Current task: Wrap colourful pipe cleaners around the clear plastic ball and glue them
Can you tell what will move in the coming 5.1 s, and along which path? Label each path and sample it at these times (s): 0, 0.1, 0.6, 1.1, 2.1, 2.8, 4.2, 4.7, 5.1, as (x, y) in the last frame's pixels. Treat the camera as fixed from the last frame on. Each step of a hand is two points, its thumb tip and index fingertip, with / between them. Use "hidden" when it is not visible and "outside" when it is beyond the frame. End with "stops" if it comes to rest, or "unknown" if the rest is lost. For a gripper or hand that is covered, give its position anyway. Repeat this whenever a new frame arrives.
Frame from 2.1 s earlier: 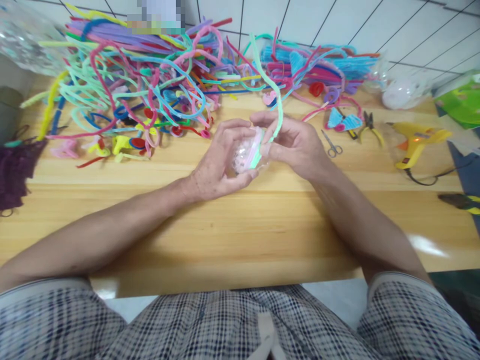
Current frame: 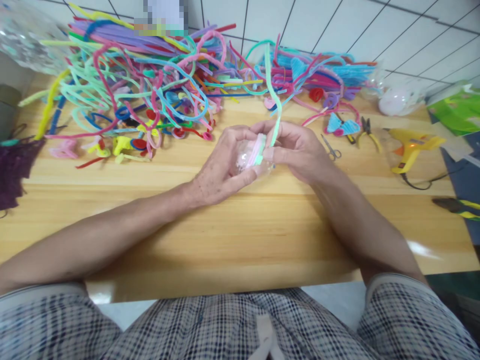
light green pipe cleaner: (279, 112) (282, 110) (281, 110) (285, 111) (291, 113) (295, 116) (283, 121) (281, 125) (282, 127)
left hand: (260, 176)/(258, 139) (260, 176)/(259, 138) (261, 178)/(262, 132) (264, 173)/(262, 138) (261, 177)/(262, 135) (260, 181)/(261, 122) (262, 179)/(257, 130) (263, 178)/(260, 136) (263, 179)/(260, 135)
right hand: (256, 157)/(259, 146) (256, 157)/(261, 146) (255, 157)/(257, 138) (254, 159)/(256, 142) (260, 154)/(267, 146) (257, 157)/(271, 144) (255, 158)/(267, 148) (260, 158)/(267, 143) (262, 157)/(265, 144)

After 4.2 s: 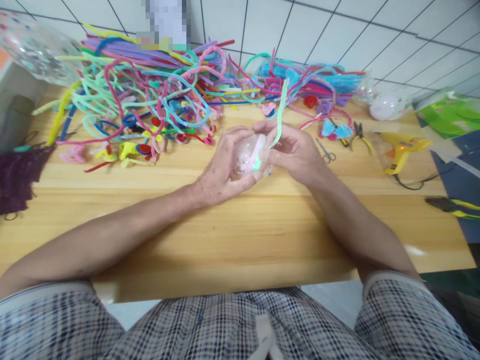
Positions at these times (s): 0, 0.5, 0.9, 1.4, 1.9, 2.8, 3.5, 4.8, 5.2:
light green pipe cleaner: (279, 127) (277, 131) (278, 132) (274, 135) (273, 137) (270, 139) (274, 138) (275, 142) (271, 143)
left hand: (260, 181)/(255, 135) (261, 180)/(258, 140) (261, 181)/(258, 139) (259, 182)/(258, 138) (253, 170)/(260, 139) (256, 180)/(258, 140) (255, 175)/(257, 140) (256, 181)/(260, 144) (255, 174)/(256, 144)
right hand: (254, 160)/(265, 151) (258, 161)/(265, 147) (260, 159)/(263, 147) (255, 162)/(262, 149) (255, 159)/(262, 151) (249, 159)/(258, 150) (260, 154)/(263, 146) (258, 153)/(258, 138) (255, 151)/(257, 140)

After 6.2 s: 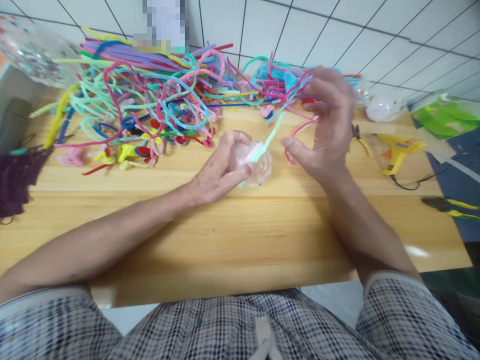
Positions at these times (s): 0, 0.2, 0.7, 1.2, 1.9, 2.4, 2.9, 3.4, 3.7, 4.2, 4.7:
light green pipe cleaner: (264, 147) (259, 150) (259, 155) (261, 150) (257, 154) (257, 156) stops
left hand: (255, 170)/(251, 145) (254, 169)/(250, 145) (254, 171)/(251, 145) (252, 172)/(248, 145) (252, 172)/(255, 144) (254, 174)/(253, 138) (261, 181)/(262, 134) (257, 173)/(258, 139) stops
right hand: (274, 149)/(294, 91) (266, 157)/(258, 139) (258, 163)/(267, 154) (257, 152)/(266, 129) (256, 150)/(261, 148) (254, 151)/(259, 141) (254, 154)/(260, 143) (258, 150)/(263, 152) (256, 149)/(265, 150) (253, 157)/(264, 153) (257, 149)/(264, 149)

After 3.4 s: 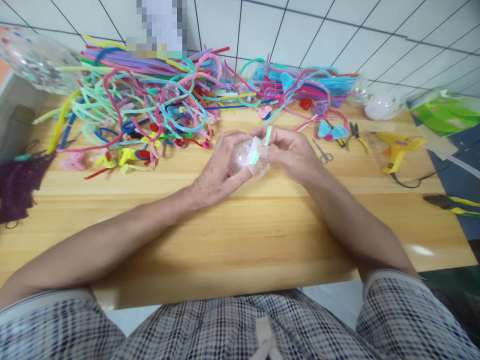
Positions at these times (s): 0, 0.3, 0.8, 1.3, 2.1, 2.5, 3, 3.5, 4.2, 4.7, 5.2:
clear plastic ball with pink band: (251, 157) (251, 158) (249, 159) (249, 159) (249, 163) (248, 162) (248, 162) (248, 162) (250, 161) (252, 158) (254, 171)
light green pipe cleaner: (256, 156) (255, 158) (254, 160) (254, 159) (254, 159) (253, 160) (253, 160) (255, 163) (255, 165) (255, 156) (246, 181)
left hand: (256, 174)/(255, 140) (255, 175)/(254, 140) (257, 175)/(253, 139) (255, 175)/(257, 140) (255, 171)/(256, 145) (256, 173)/(257, 146) (255, 174)/(255, 147) (256, 178)/(257, 149) (254, 182)/(256, 140) (258, 170)/(263, 138) (259, 160)/(261, 147)
right hand: (255, 152)/(260, 153) (254, 151)/(263, 151) (250, 158)/(262, 154) (254, 150)/(262, 150) (254, 158)/(249, 155) (259, 163)/(254, 163) (255, 156)/(260, 155) (254, 155)/(262, 155) (252, 152)/(251, 140) (252, 148)/(252, 139) (246, 146)/(246, 147)

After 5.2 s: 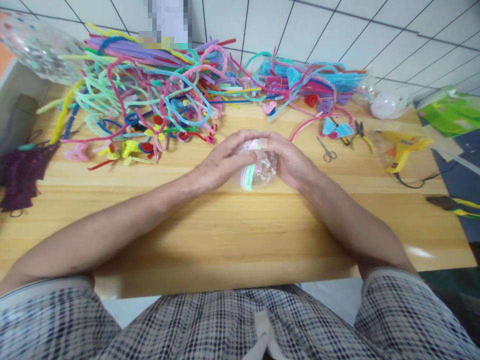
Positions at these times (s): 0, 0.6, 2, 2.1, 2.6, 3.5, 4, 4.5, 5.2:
clear plastic ball with pink band: (257, 166) (243, 146) (248, 153) (248, 152) (251, 153) (254, 156) (256, 154) (261, 152) (261, 151)
light green pipe cleaner: (250, 176) (241, 147) (250, 156) (249, 156) (251, 156) (252, 167) (257, 156) (262, 154) (263, 152)
left hand: (263, 155)/(266, 143) (241, 112)/(248, 131) (249, 136)/(244, 133) (248, 135)/(244, 133) (254, 150)/(249, 131) (260, 154)/(263, 133) (267, 180)/(261, 129) (260, 180)/(264, 130) (260, 181)/(264, 131)
right hand: (250, 140)/(250, 142) (252, 155)/(259, 123) (246, 165)/(256, 138) (247, 166)/(255, 138) (259, 145)/(260, 131) (256, 144)/(260, 141) (256, 139)/(264, 141) (265, 131)/(272, 137) (270, 131)/(274, 133)

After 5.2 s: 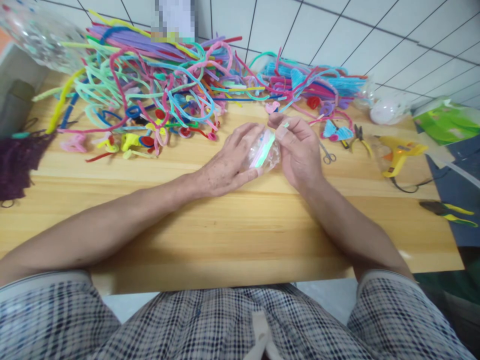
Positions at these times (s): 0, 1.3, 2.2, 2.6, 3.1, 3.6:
left hand: (261, 179)/(267, 130) (259, 175)/(266, 131) (262, 169)/(266, 134) (258, 167)/(267, 134) (265, 168)/(261, 129) (265, 173)/(269, 134)
right hand: (274, 129)/(277, 132) (270, 132)/(276, 136) (266, 132)/(272, 140) (264, 132)/(272, 133) (262, 136)/(268, 131) (261, 143)/(265, 129)

